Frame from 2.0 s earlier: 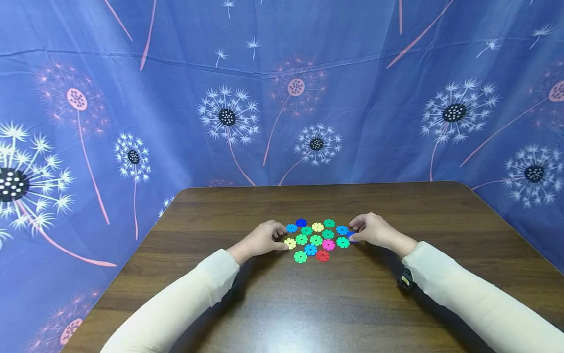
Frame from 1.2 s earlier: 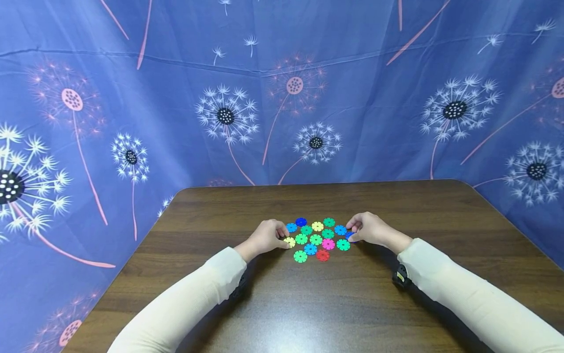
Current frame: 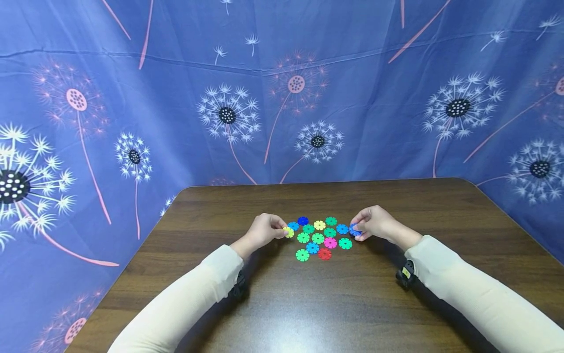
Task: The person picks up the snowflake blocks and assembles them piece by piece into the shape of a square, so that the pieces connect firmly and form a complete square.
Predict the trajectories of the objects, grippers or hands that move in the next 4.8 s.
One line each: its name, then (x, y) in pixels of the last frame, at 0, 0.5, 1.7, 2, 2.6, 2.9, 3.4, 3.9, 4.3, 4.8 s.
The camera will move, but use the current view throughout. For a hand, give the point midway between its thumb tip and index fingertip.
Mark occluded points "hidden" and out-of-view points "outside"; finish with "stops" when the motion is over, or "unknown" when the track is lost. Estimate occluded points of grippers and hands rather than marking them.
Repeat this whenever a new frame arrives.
yellow snowflake block: (288, 232) (289, 228) (312, 225) (315, 224) (318, 225) (318, 226) (318, 226) (314, 227) (310, 227) (306, 228)
dark blue snowflake block: (355, 230) (343, 227) (337, 224) (332, 223) (329, 225) (329, 226) (327, 229) (325, 229) (321, 230) (318, 229)
left hand: (292, 235) (294, 229) (318, 224) (321, 223) (324, 224) (324, 225) (324, 228) stops
right hand: (359, 229) (349, 225) (343, 223) (340, 223) (336, 224) (335, 225) (332, 227) (330, 227) (327, 228) (324, 228)

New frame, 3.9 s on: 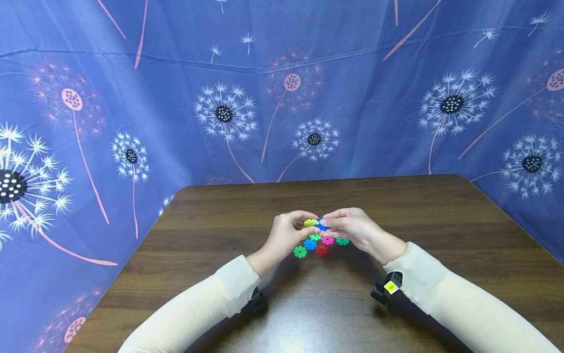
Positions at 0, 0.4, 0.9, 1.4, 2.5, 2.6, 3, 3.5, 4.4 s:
yellow snowflake block: (311, 224) (307, 224) (304, 225) stops
dark blue snowflake block: (322, 226) (318, 227) (315, 226) stops
green snowflake block: (342, 241) (342, 241) (342, 241) (342, 241) (342, 241) (342, 241) (342, 240) (343, 240) (336, 229)
right hand: (327, 224) (324, 224) (321, 225) (328, 220) (347, 229) (347, 231) (347, 236) (349, 239) (342, 226)

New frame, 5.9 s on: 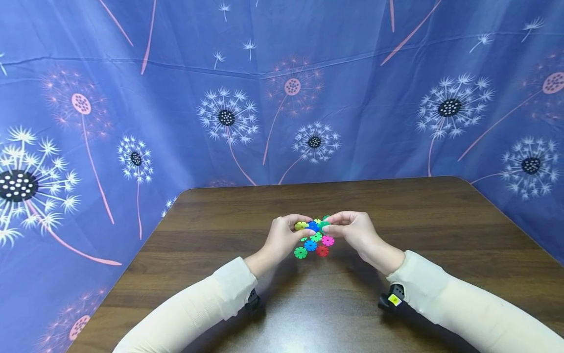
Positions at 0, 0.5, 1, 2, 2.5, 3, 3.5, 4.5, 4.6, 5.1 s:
right hand: (330, 227) (328, 226) (328, 225) (329, 225) (335, 222) (341, 219) (344, 220) (348, 227) stops

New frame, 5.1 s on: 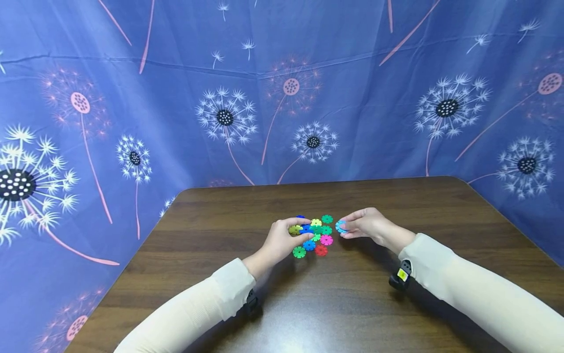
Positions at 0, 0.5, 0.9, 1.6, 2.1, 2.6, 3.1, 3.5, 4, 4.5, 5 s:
dark blue snowflake block: (306, 229) (307, 228) (308, 229) (310, 228) (306, 230) (303, 227) (299, 225) stops
green snowflake block: (316, 230) (317, 229) (320, 230) (320, 229) (317, 229) (314, 227) (310, 225) stops
light blue snowflake block: (341, 227) (336, 230) (331, 231) (328, 230) (325, 229) (323, 227) (320, 225) stops
right hand: (347, 227) (341, 229) (336, 230) (333, 229) (330, 228) (331, 224) (325, 219) (323, 226) (320, 231) stops

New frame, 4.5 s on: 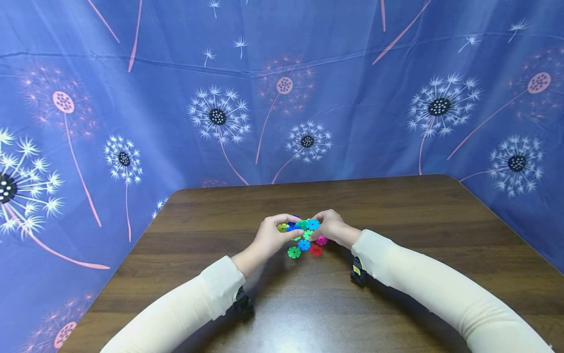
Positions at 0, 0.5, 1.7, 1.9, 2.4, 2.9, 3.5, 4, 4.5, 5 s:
yellow snowflake block: (282, 227) (281, 226) (279, 225) (279, 226) (281, 227) (281, 225) (283, 231) (283, 253) stops
dark blue snowflake block: (292, 227) (290, 225) (288, 224) (288, 224) (289, 225) (290, 224) (289, 229) (290, 246) stops
green snowflake block: (302, 225) (301, 224) (298, 223) (298, 223) (299, 222) (300, 222) (297, 226) (296, 231) (294, 235) (293, 240)
light blue snowflake block: (313, 225) (311, 224) (308, 223) (309, 224) (310, 223) (311, 222) (309, 224) (305, 230) (300, 231) hidden
light green snowflake block: (308, 235) (311, 233) (322, 223) (321, 223) (319, 221) (319, 219) (317, 220) (311, 223) (306, 225) (301, 222)
right hand: (316, 234) (317, 233) (327, 224) (326, 224) (325, 222) (325, 220) (322, 220) (315, 222) (311, 223) (318, 219)

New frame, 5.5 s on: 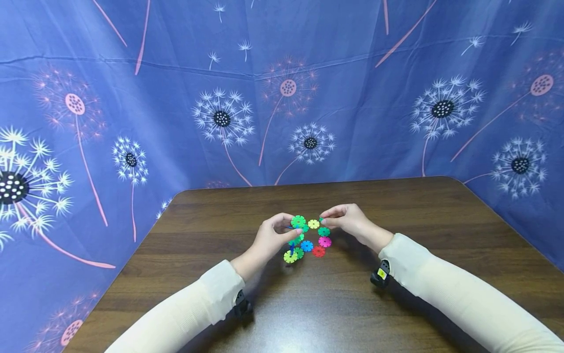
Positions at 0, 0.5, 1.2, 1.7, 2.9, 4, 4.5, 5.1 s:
yellow snowflake block: (290, 257) (293, 258) (293, 259) (295, 260) (296, 265) stops
dark blue snowflake block: (293, 249) (294, 251) (293, 253) (295, 254) (296, 258) stops
pink snowflake block: (324, 242) (324, 242) (323, 239) (324, 240) (314, 227) (309, 232) stops
right hand: (327, 222) (328, 239) (328, 241) (328, 242) (318, 225) (312, 229) (322, 223) (333, 213)

